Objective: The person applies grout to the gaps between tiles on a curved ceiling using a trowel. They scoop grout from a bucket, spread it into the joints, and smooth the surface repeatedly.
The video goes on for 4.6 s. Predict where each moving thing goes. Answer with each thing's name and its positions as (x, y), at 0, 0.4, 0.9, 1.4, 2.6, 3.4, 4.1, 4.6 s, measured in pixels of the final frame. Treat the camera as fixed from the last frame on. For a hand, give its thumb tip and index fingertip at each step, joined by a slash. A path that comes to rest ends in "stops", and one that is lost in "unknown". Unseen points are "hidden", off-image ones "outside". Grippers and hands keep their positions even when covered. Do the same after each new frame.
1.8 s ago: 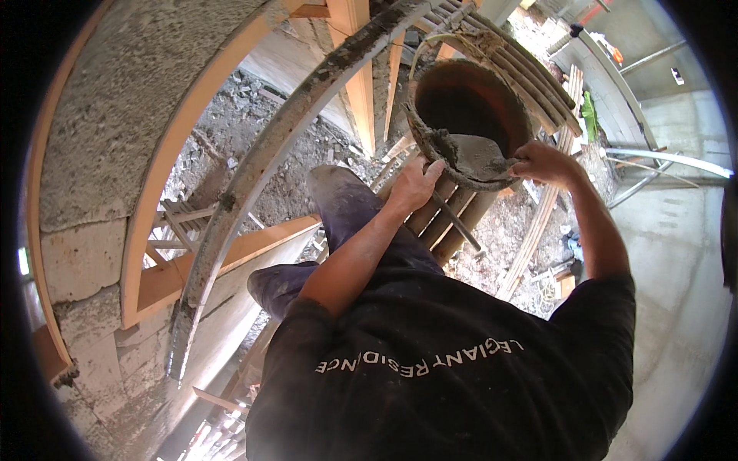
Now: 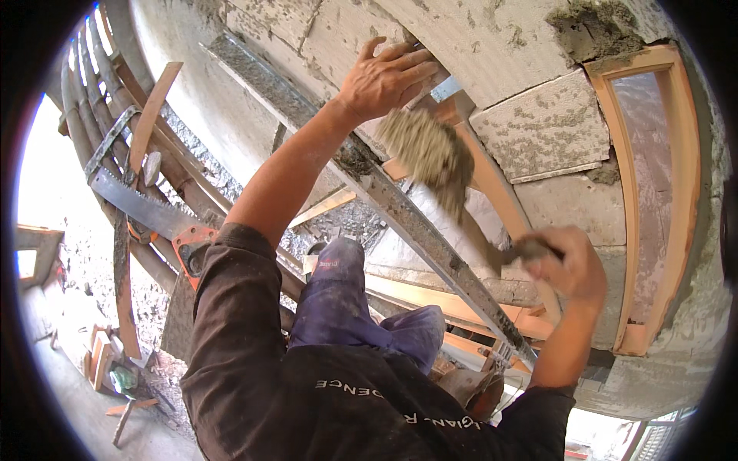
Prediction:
pointed steel trowel with wooden handle: (470, 225) (472, 178) (446, 189) (435, 171) (459, 296) (465, 410) (463, 407) (498, 394)
left hand: (420, 84)/(436, 66) (416, 90)/(438, 60) (420, 101)/(436, 58) (423, 92)/(436, 53) (423, 126)/(415, 92) (438, 400)/(464, 391) (436, 399)/(460, 392) (435, 252)/(439, 247)
right hand: (528, 264)/(522, 245) (499, 200)/(490, 203) (467, 212)/(455, 212) (450, 190)/(437, 204) (469, 335)/(468, 322) (468, 418)/(466, 419) (462, 425)/(458, 428) (491, 422)/(494, 415)

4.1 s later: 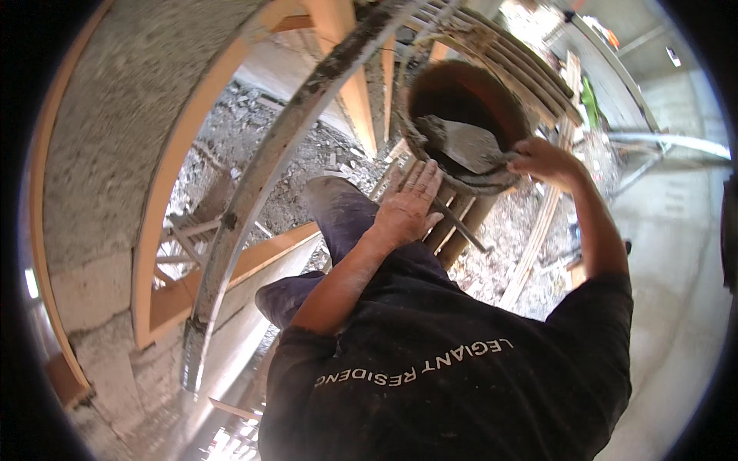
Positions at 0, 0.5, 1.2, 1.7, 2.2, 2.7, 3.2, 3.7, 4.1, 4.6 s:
pointed steel trowel with wooden handle: (484, 153) (448, 120) (172, 319) (134, 339) (128, 347) (135, 302) (146, 285) (165, 267) (208, 224) (529, 127)
left hand: (440, 217)/(440, 173) (215, 297)/(209, 299) (152, 360)/(147, 345) (157, 360)/(142, 327) (127, 329)/(133, 325) (126, 323)/(126, 326) (141, 325)/(129, 331) (134, 323)/(129, 327) (145, 324)/(146, 324) (344, 207)/(324, 181)
right hand: (515, 168)/(524, 168) (506, 155)/(498, 135) (175, 326)/(164, 302) (125, 341)/(123, 329) (118, 357)/(120, 339) (128, 313)/(132, 289) (143, 293)/(148, 270) (162, 271)/(168, 250) (222, 235)/(227, 197) (556, 159)/(561, 152)

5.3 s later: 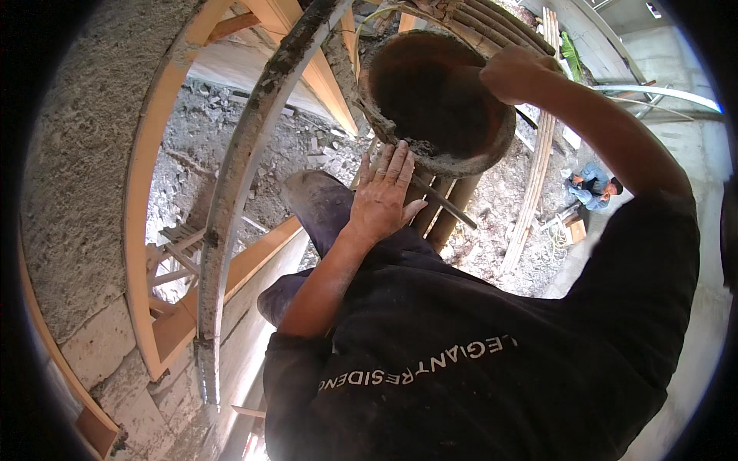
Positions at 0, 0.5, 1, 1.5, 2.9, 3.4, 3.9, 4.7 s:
pointed steel trowel with wooden handle: (470, 88) (460, 138) (477, 107) (470, 85) (476, 112) (193, 255) (149, 382) (142, 390)
right hand: (502, 95)/(506, 95) (483, 144)/(497, 141) (503, 128)/(518, 121) (502, 95)/(505, 94) (518, 131)/(535, 139) (220, 265)/(202, 230) (138, 386)/(131, 379) (134, 396)/(126, 387)

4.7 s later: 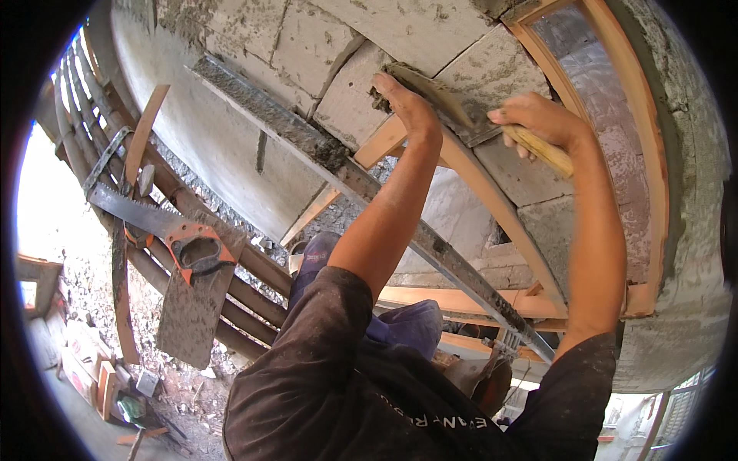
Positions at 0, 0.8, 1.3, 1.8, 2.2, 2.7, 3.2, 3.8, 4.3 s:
pointed steel trowel with wooden handle: (470, 120) (469, 132) (483, 104) (471, 89) (495, 118) (480, 168) (445, 224) (410, 173) (417, 183)
left hand: (379, 76)/(378, 76) (369, 75)/(374, 73) (362, 80)/(374, 78) (364, 80)/(376, 76) (377, 71)/(385, 71) (386, 80)/(389, 75) (405, 102)/(380, 73) (384, 91)/(376, 58) (373, 99)/(357, 66)
right hand: (492, 115)/(509, 130) (493, 120)/(510, 137) (521, 133)/(536, 129) (491, 111)/(516, 119) (520, 152)/(538, 158) (492, 220)/(500, 221) (445, 253)/(446, 258) (409, 169)/(414, 164) (423, 187)/(421, 191)

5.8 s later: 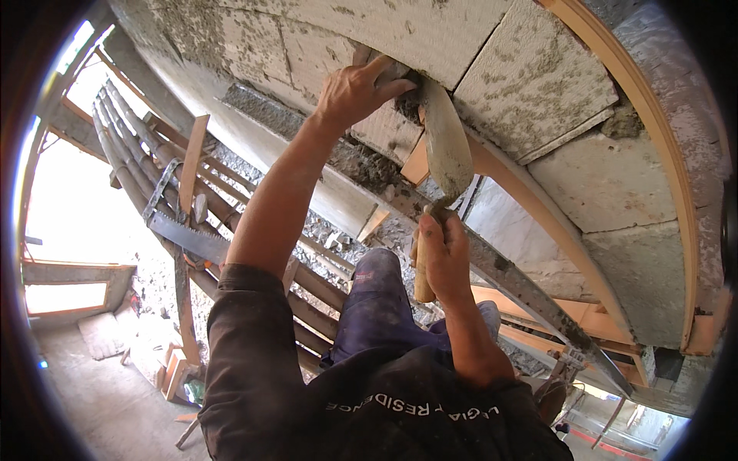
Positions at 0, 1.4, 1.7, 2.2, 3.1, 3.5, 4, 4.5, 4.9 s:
pointed steel trowel with wooden handle: (449, 179) (541, 319) (575, 412) (529, 420) (524, 422) (509, 413) (512, 412) (527, 414) (574, 398)
left hand: (407, 87)/(389, 64) (347, 85)/(353, 69) (402, 165)/(397, 153) (517, 391)/(542, 380) (508, 400)/(532, 386) (508, 401)/(532, 387) (508, 402)/(532, 389) (515, 397)/(538, 383) (502, 302)/(501, 287)
right hand: (427, 219)/(424, 224) (517, 362)/(524, 361) (550, 431)/(549, 431) (520, 434)/(519, 433) (527, 437)/(526, 437) (510, 430)/(508, 432) (506, 432)/(506, 429) (514, 433)/(521, 429) (558, 421)/(563, 417)

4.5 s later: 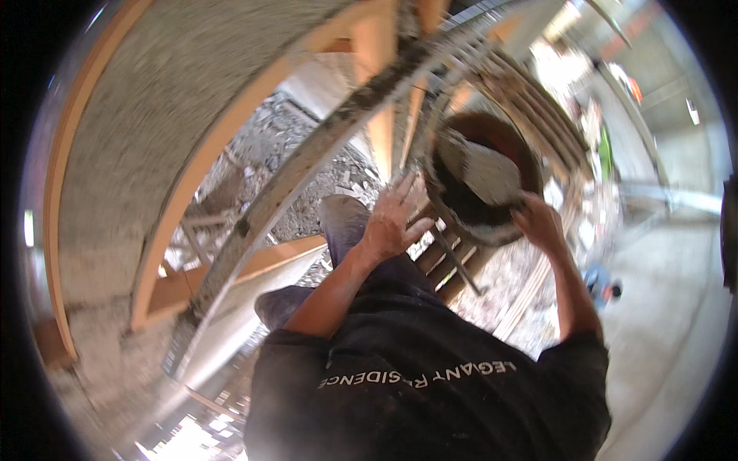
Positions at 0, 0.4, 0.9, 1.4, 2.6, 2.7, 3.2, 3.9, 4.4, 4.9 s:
pointed steel trowel with wooden handle: (498, 182) (473, 123) (142, 282) (115, 326) (230, 269) (226, 272) (210, 312) (219, 300) (201, 300) (179, 317)
left hand: (429, 221)/(421, 182) (262, 251)/(255, 242) (153, 353)/(146, 330) (142, 348)/(133, 321) (135, 338)/(136, 324) (140, 335)/(139, 326) (170, 342)/(171, 336) (132, 328)/(121, 316) stops
right hand: (517, 213)/(519, 197) (504, 167)/(508, 149) (165, 292)/(157, 278) (126, 331)/(127, 313) (259, 289)/(269, 282) (257, 297)/(264, 281) (225, 317)/(233, 301) (240, 309)/(243, 286) (214, 301)/(206, 281) (185, 315)/(178, 298)

